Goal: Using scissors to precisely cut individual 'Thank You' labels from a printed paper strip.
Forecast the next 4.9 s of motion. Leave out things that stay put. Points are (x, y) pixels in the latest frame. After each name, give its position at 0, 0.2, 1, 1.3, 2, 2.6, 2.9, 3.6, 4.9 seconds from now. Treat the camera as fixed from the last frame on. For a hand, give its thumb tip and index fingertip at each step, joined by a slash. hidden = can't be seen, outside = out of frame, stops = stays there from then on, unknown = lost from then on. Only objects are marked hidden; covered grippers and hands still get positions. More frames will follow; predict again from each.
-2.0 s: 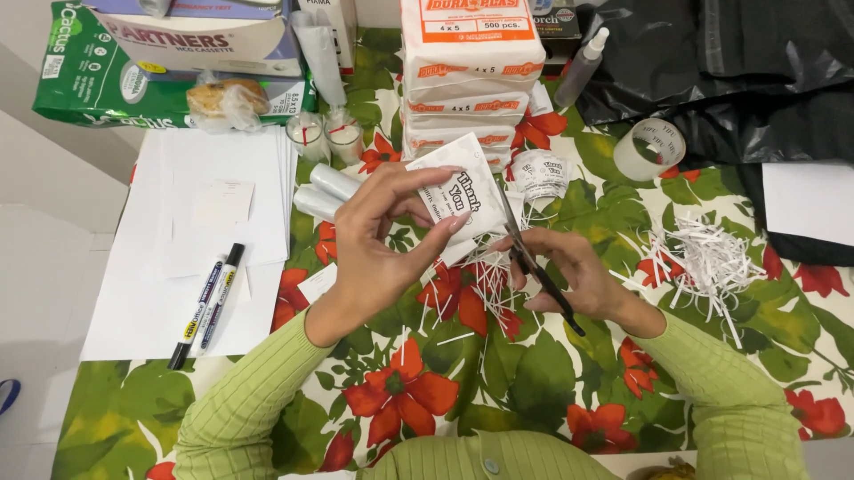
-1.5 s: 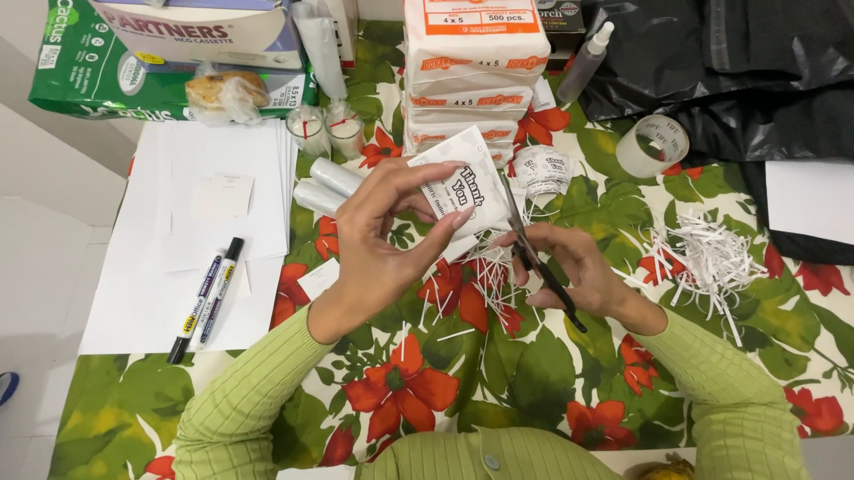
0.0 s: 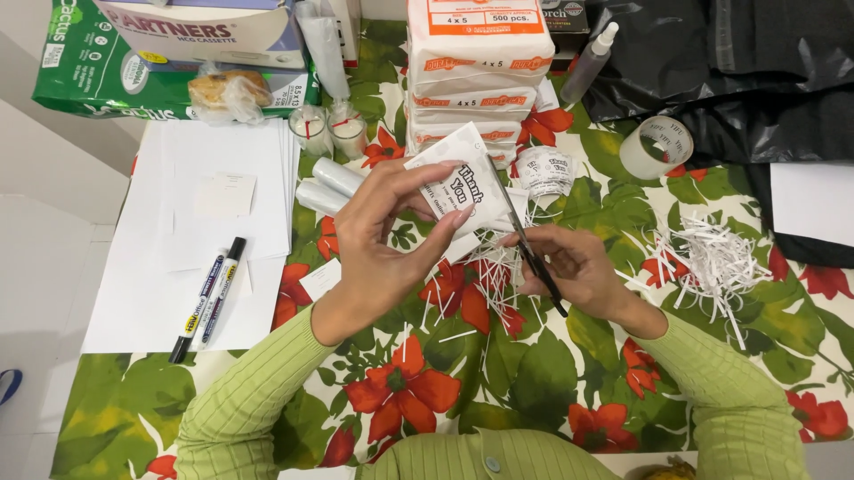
black-handled scissors: (523, 240) (522, 238) (527, 241) (528, 238) (530, 235) (546, 258) (541, 266) (541, 271) (538, 265)
white Thank You label: (462, 181) (461, 182) (475, 195) (483, 200) (483, 201) (441, 204) (449, 231) (451, 247) (449, 245)
left hand: (465, 214)/(448, 169) (463, 214)/(446, 169) (476, 221)/(465, 176) (482, 227)/(474, 186) (480, 228)/(475, 187) (464, 208)/(469, 202) (470, 234)/(482, 232) (470, 251)/(486, 253) (468, 248)/(481, 243)
right hand: (515, 293)/(506, 245) (515, 292)/(506, 244) (516, 288)/(509, 244) (518, 286)/(512, 237) (516, 279)/(513, 240) (561, 313)/(524, 263) (555, 335)/(516, 270) (551, 337)/(522, 277) (539, 320)/(524, 272)

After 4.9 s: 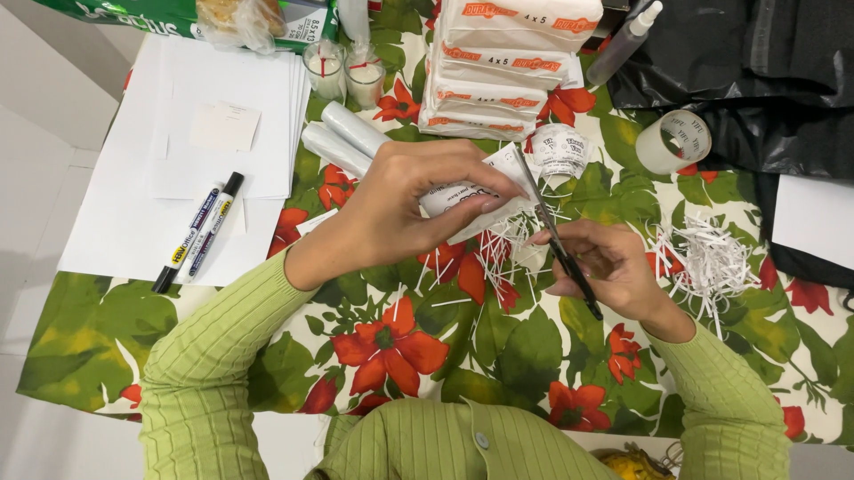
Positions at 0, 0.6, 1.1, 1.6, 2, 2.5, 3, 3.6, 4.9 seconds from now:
black-handled scissors: (554, 235) (551, 234) (554, 240) (553, 235) (552, 235) (558, 237) (612, 182) (614, 178) (536, 217)
white Thank You label: (480, 192) (480, 192) (484, 202) (486, 206) (485, 207) (482, 207) (532, 174) (535, 211) (473, 134)
left hand: (500, 198)/(516, 193) (498, 201)/(515, 196) (503, 209)/(524, 207) (509, 217)/(525, 215) (508, 217)/(528, 214) (499, 214)/(520, 212) (534, 203)/(536, 152) (551, 216)/(571, 160) (500, 172)/(492, 139)
right hand: (547, 290)/(538, 240) (544, 290)/(538, 241) (546, 299)/(534, 245) (545, 295)/(536, 243) (544, 294)/(538, 242) (576, 289)/(534, 242) (543, 227)/(576, 182) (564, 231)/(584, 183) (523, 276)/(516, 211)

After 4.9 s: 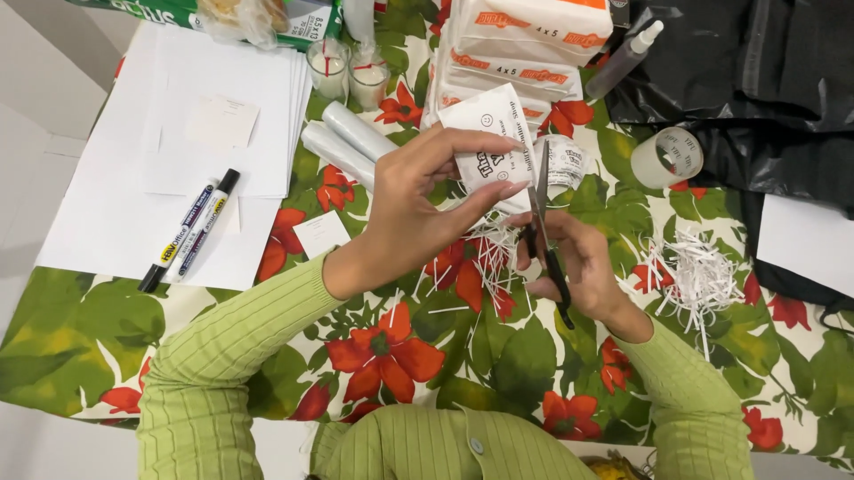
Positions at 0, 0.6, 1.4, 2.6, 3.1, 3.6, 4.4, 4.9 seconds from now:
black-handled scissors: (542, 229) (542, 227) (540, 226) (538, 220) (536, 216) (534, 216) (539, 220) (547, 201)
white Thank You label: (490, 144) (488, 148) (486, 147) (487, 147) (487, 145) (489, 143) (506, 165) (506, 164)
left hand: (515, 184)/(509, 150) (516, 188)/(509, 155) (513, 188)/(506, 152) (513, 183)/(492, 120) (513, 182)/(490, 119) (511, 180)/(484, 106) (522, 203)/(502, 129) (521, 194)/(508, 126)
right hand: (527, 288)/(522, 222) (529, 280)/(523, 222) (527, 280)/(522, 225) (519, 274)/(522, 225) (517, 270)/(524, 227) (514, 272)/(521, 225) (515, 265)/(523, 223) (526, 247)/(532, 211)

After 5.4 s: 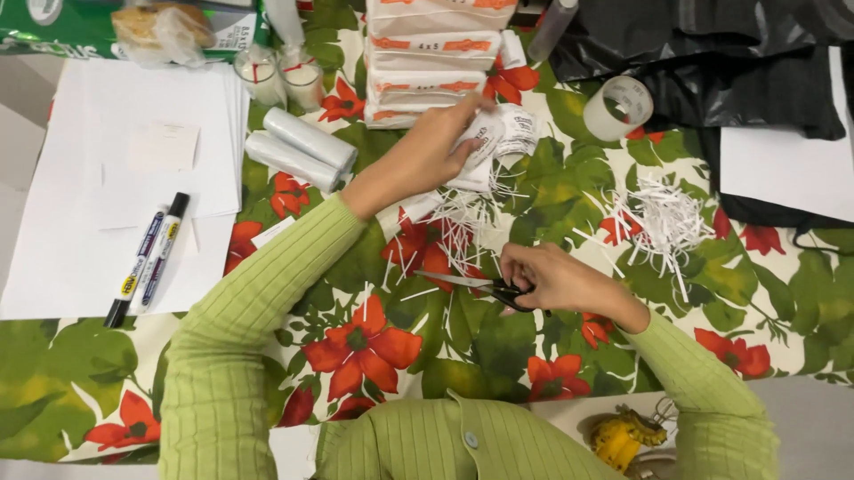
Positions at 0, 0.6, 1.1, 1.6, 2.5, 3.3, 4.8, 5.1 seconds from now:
black-handled scissors: (483, 284) (495, 288) (497, 291) (493, 289) (493, 289) (494, 291) (524, 237) (517, 228)
white Thank You label: (478, 147) (522, 121) (520, 127) (513, 128) stops
checker-bordered Thank You label: (420, 205) (420, 205) (420, 205) (420, 205) (420, 205) (425, 199) (412, 122) (426, 131)
left hand: (473, 147)/(490, 111) (512, 119)/(541, 96) (511, 160)/(535, 138) (436, 163)/(466, 133) (348, 311)/(351, 273) (430, 232)/(413, 206) (409, 137)/(411, 118) (431, 146)/(425, 104)
right hand: (521, 304)/(510, 282) (522, 312)/(523, 294) (530, 313)/(518, 296) (562, 249)/(556, 238) (525, 352)/(503, 356) (523, 311)/(513, 288) (531, 299)/(521, 255) (515, 294)/(505, 246)

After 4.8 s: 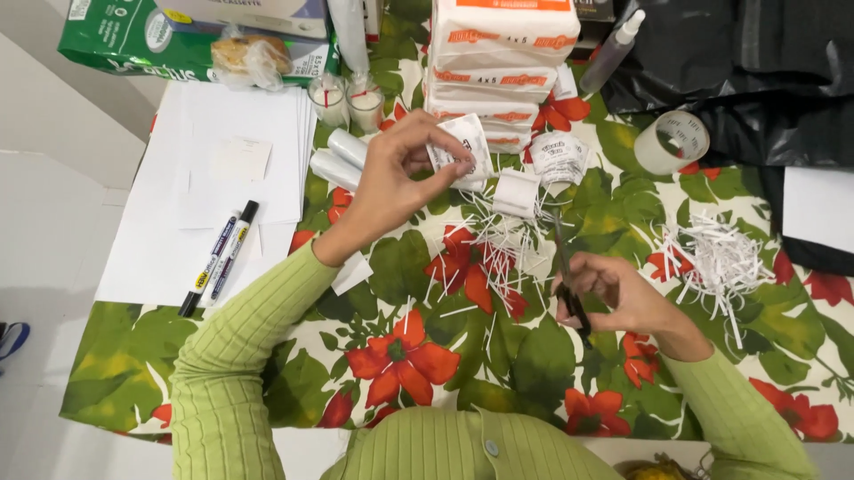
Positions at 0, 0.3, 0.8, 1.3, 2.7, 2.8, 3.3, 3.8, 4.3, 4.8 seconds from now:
black-handled scissors: (563, 267) (557, 257) (549, 249) (552, 250) (553, 250) (552, 247) stops
checker-bordered Thank You label: (462, 151) (475, 160) (489, 168) (495, 181) (494, 181) (493, 180) (489, 177) (488, 178) (488, 177) (497, 175)
left hand: (461, 167)/(465, 151) (483, 178)/(481, 141) (502, 193)/(491, 140) (505, 208)/(497, 155) (508, 207)/(499, 156) (504, 208)/(496, 155) (502, 204)/(493, 152) (501, 205)/(492, 153) (501, 202)/(492, 153) (492, 190)/(486, 159)
right hand: (566, 328)/(559, 284) (551, 322)/(544, 274) (552, 311)/(520, 248) (554, 310)/(534, 247) (554, 309)/(536, 247) (553, 308)/(539, 245) (547, 301)/(539, 245) (535, 296)/(533, 248) stops

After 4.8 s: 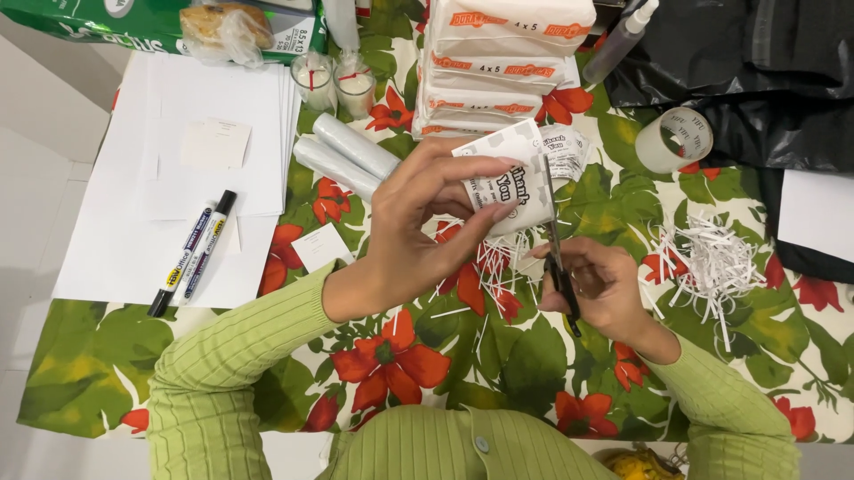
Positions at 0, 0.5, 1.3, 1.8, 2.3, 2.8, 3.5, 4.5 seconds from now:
black-handled scissors: (555, 248) (568, 235) (519, 232) (574, 228) (541, 245) (551, 237) (556, 234) (556, 227)
checker-bordered Thank You label: (507, 179) (462, 148) (484, 162) (498, 171) (486, 159) (507, 188) (512, 196) (513, 198)
left hand: (504, 200)/(501, 166) (468, 169)/(468, 142) (524, 229)/(502, 254) (500, 197)/(512, 153) (492, 182)/(473, 119) (516, 211)/(506, 149) (518, 220)/(513, 160) (517, 222)/(517, 169)
right hand: (537, 304)/(538, 254) (555, 261)/(586, 213) (539, 243)/(567, 226) (538, 283)/(549, 273) (536, 307)/(529, 291) (535, 296)/(530, 277) (533, 282)/(538, 269) (528, 276)/(543, 275)

